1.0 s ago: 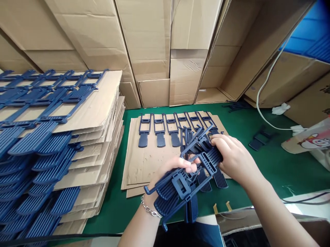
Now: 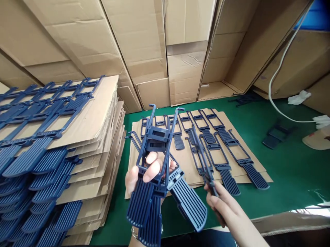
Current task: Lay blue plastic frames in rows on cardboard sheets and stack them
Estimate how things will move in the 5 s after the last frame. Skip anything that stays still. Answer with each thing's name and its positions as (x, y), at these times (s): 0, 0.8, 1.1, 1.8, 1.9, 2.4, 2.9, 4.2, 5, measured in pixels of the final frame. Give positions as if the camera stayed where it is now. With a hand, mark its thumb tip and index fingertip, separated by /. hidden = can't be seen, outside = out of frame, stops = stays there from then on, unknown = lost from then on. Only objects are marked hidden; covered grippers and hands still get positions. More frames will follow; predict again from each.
bunch of blue plastic frames: (155, 175) (143, 172) (142, 172) (144, 172) (144, 173) (144, 173) (144, 172) (148, 170) (150, 170)
blue plastic frame: (206, 172) (187, 171) (188, 172) (185, 169) (186, 170) (184, 171) (185, 167) stops
left hand: (134, 170)/(144, 166) (123, 169)/(130, 161) (124, 166)/(132, 159) (128, 163)/(135, 157) (127, 164)/(135, 157) (124, 163)/(133, 158) (127, 163)/(135, 157) (132, 161)/(139, 155) (139, 160)/(145, 154)
right hand: (211, 191)/(206, 189) (192, 192)/(196, 189) (191, 189)/(194, 191) (192, 195)/(197, 194) (192, 196)/(196, 194) (190, 198)/(196, 200) (190, 189)/(196, 191) (189, 187)/(194, 187) (184, 185)/(191, 188)

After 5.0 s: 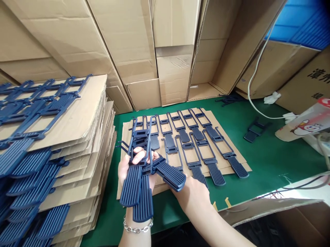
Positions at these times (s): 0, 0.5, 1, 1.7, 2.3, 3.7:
bunch of blue plastic frames: (141, 167) (142, 166) (143, 164) (146, 164) (147, 164) (142, 166)
left hand: (129, 158)/(136, 152) (132, 156)/(137, 152) (133, 153)/(138, 152) (137, 152)/(142, 152) (138, 152)/(142, 150) (133, 154)/(137, 152)
right hand: (175, 180)/(182, 183) (189, 191)/(188, 175) (195, 189)/(188, 173) (213, 191)/(209, 175) (225, 185)/(217, 176) (177, 193)/(166, 178)

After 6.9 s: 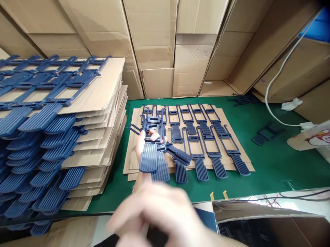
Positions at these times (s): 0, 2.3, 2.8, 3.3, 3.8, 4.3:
bunch of blue plastic frames: (156, 145) hidden (246, 220) (239, 215) (236, 210) (179, 174)

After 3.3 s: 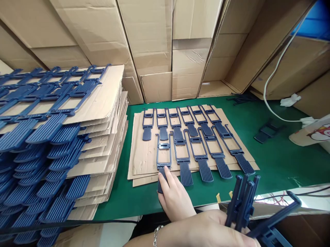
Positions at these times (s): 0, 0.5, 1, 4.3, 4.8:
bunch of blue plastic frames: (247, 216) (244, 212) (186, 179) (132, 214) (134, 208)
left hand: (253, 244)/outside (245, 224)/outside (174, 157)/(180, 162) (140, 223)/(150, 244) (139, 215)/(146, 242)
right hand: (163, 190)/(159, 173) (165, 188)/(159, 171) (172, 200)/(166, 188) (149, 226)/(146, 227) (137, 209)/(132, 213)

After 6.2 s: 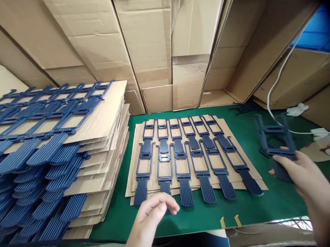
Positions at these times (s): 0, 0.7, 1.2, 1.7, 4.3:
bunch of blue plastic frames: (277, 148) (276, 142) (286, 150) stops
blue plastic frame: (183, 171) (183, 171) (183, 171) (183, 171) (198, 175)
blue plastic frame: (165, 174) (165, 174) (165, 174) (165, 174) (180, 177)
blue plastic frame: (144, 171) (144, 171) (144, 171) (144, 171) (157, 174)
cardboard sheet: (192, 153) (192, 153) (192, 153) (192, 153) (208, 153)
left hand: (167, 200)/(176, 207) (135, 173)/(112, 158) (122, 172)/(104, 157) (137, 171)/(132, 158) (150, 164)/(151, 161)
right hand: (272, 157)/(274, 152) (259, 148)/(261, 148) (241, 151)/(247, 158) (241, 150)/(247, 158) (252, 152)/(249, 150)

